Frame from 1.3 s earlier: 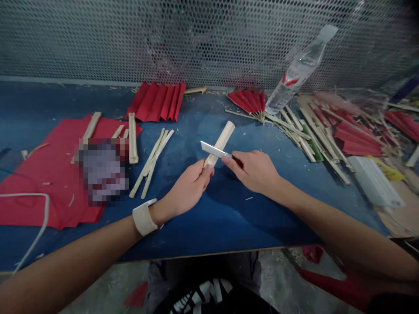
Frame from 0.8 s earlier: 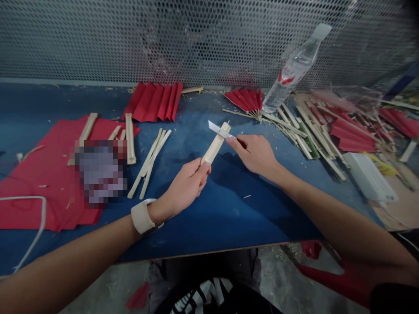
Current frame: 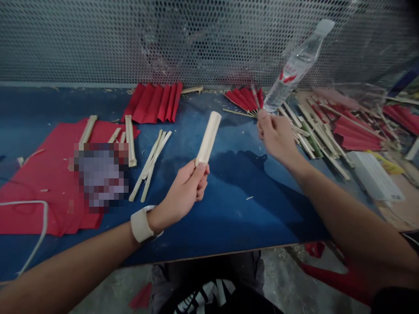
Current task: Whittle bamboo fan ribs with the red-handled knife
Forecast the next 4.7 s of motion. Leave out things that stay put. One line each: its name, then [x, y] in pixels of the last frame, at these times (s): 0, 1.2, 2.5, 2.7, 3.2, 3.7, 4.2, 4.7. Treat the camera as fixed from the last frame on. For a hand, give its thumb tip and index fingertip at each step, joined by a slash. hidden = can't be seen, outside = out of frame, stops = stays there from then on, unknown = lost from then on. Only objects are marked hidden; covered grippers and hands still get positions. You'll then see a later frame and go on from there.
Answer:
wide pale bamboo strip: [208, 142] [206, 145] [221, 154] [215, 154] [216, 150] [214, 149] stops
red-handled utility knife: [259, 108] [235, 149] [251, 123] [248, 124] [227, 155] [220, 167] [221, 164] [222, 150]
left hand: [208, 163]/[208, 176] [208, 163]/[209, 176] [216, 172]/[213, 190] [214, 171]/[213, 187] [213, 167]/[212, 182] [211, 167]/[212, 181] [210, 167]/[211, 181] [210, 164]/[211, 179]
right hand: [263, 107]/[265, 132] [231, 148]/[246, 158] [246, 124]/[257, 143] [246, 125]/[260, 143] [221, 157]/[235, 167] [213, 169]/[229, 175] [214, 164]/[230, 173] [218, 149]/[233, 162]

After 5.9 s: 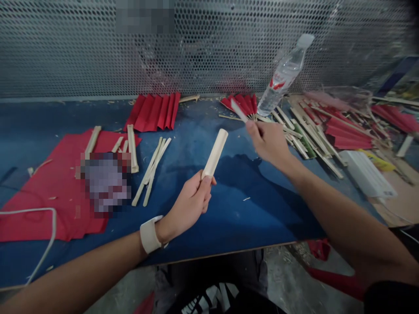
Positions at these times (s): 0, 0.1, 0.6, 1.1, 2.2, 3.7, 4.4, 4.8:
wide pale bamboo strip: [214, 157] [216, 156] [210, 159] [210, 161] [208, 162] [204, 162] stops
red-handled utility knife: [248, 122] [237, 135] [226, 154] [222, 160] [225, 153] [219, 152] stops
left hand: [214, 172]/[214, 183] [214, 172]/[216, 178] [211, 172]/[212, 178] [209, 169]/[211, 182] [209, 169]/[210, 184] [205, 167]/[207, 181] stops
right hand: [247, 122]/[258, 140] [235, 134]/[248, 150] [219, 156]/[234, 164] [215, 161]/[231, 168] [220, 154]/[236, 165] [216, 156]/[221, 153] [219, 157]/[224, 158] [220, 158]/[224, 157]

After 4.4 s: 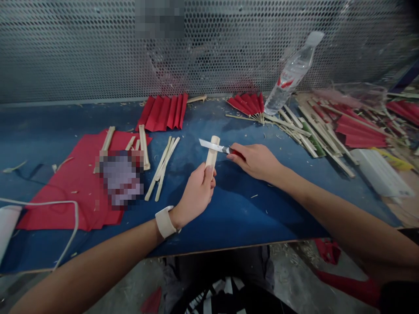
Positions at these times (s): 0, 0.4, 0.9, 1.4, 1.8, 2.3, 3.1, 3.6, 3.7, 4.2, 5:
wide pale bamboo strip: [211, 159] [211, 159] [213, 159] [210, 157] [214, 163] [214, 164] [213, 158] [204, 145] [200, 145] [205, 146] [224, 168]
red-handled utility knife: [227, 150] [227, 152] [228, 150] [227, 147] [255, 116] [233, 145] [240, 139] [232, 158] [231, 159] [236, 148] [256, 126]
left hand: [213, 163]/[215, 177] [213, 163]/[214, 177] [214, 164]/[215, 178] [213, 163]/[214, 178] [217, 167]/[217, 182] [216, 166]/[218, 181] [215, 165]/[218, 172] [214, 163]/[211, 169] [214, 164]/[210, 170] [213, 163]/[210, 162] [203, 177]/[220, 158]
right hand: [227, 155]/[231, 156] [228, 156]/[231, 155] [228, 154]/[233, 155] [231, 143]/[239, 146] [260, 122]/[261, 132] [234, 147]/[237, 151] [240, 145]/[241, 150] [232, 162]/[233, 160] [232, 162]/[234, 161] [237, 152]/[238, 153] [247, 135]/[254, 138]

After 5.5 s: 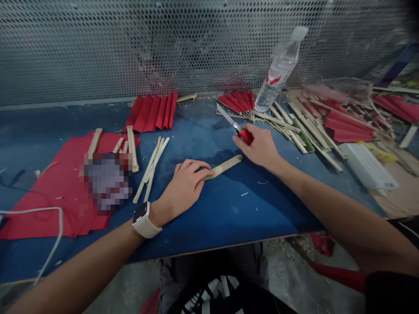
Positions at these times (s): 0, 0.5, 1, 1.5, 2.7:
wide pale bamboo strip: [219, 169] [225, 200] [228, 193] [228, 191] [197, 154]
red-handled utility knife: [238, 128] [236, 130] [235, 130] [238, 123] [224, 151]
left hand: [205, 176]/[215, 174] [213, 189]/[220, 181] [215, 189]/[218, 187] [215, 188]/[218, 185] [201, 160]/[198, 161]
right hand: [235, 137]/[242, 138] [235, 138]/[245, 141] [234, 139]/[243, 142] [237, 134]/[243, 136] [225, 159]/[224, 151]

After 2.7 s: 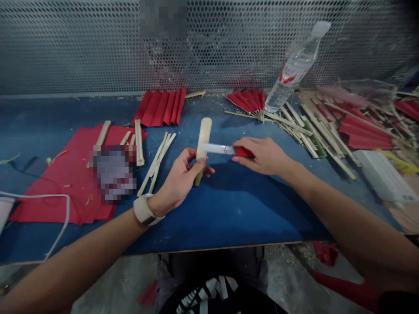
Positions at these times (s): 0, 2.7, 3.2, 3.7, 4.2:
wide pale bamboo strip: [202, 151] [202, 141] [186, 137] [202, 146] [204, 143]
red-handled utility knife: [230, 150] [196, 155] [205, 150] [209, 160] [211, 160]
left hand: [206, 158]/[203, 158] [200, 155]/[205, 161] [186, 146]/[193, 149] [204, 157]/[208, 166] [206, 156]/[207, 171]
right hand: [231, 158]/[230, 150] [196, 166]/[196, 158] [204, 155]/[208, 151] [208, 164]/[211, 160] [209, 162]/[216, 165]

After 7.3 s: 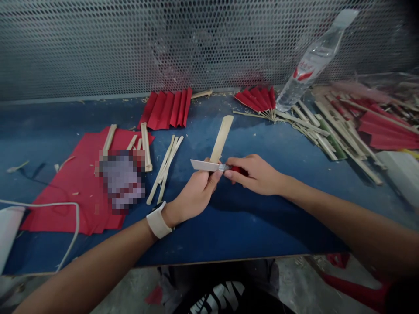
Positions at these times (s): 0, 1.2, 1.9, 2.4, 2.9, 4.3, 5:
left hand: [224, 168]/[222, 179] [226, 169]/[219, 180] [226, 166]/[207, 181] [225, 168]/[223, 169] [222, 169]/[216, 176] [224, 168]/[217, 176] [224, 168]/[214, 179]
right hand: [222, 174]/[229, 178] [222, 167]/[227, 180] [225, 164]/[217, 168] [222, 167]/[229, 180] [221, 167]/[226, 178] [222, 165]/[233, 181] [222, 165]/[229, 179]

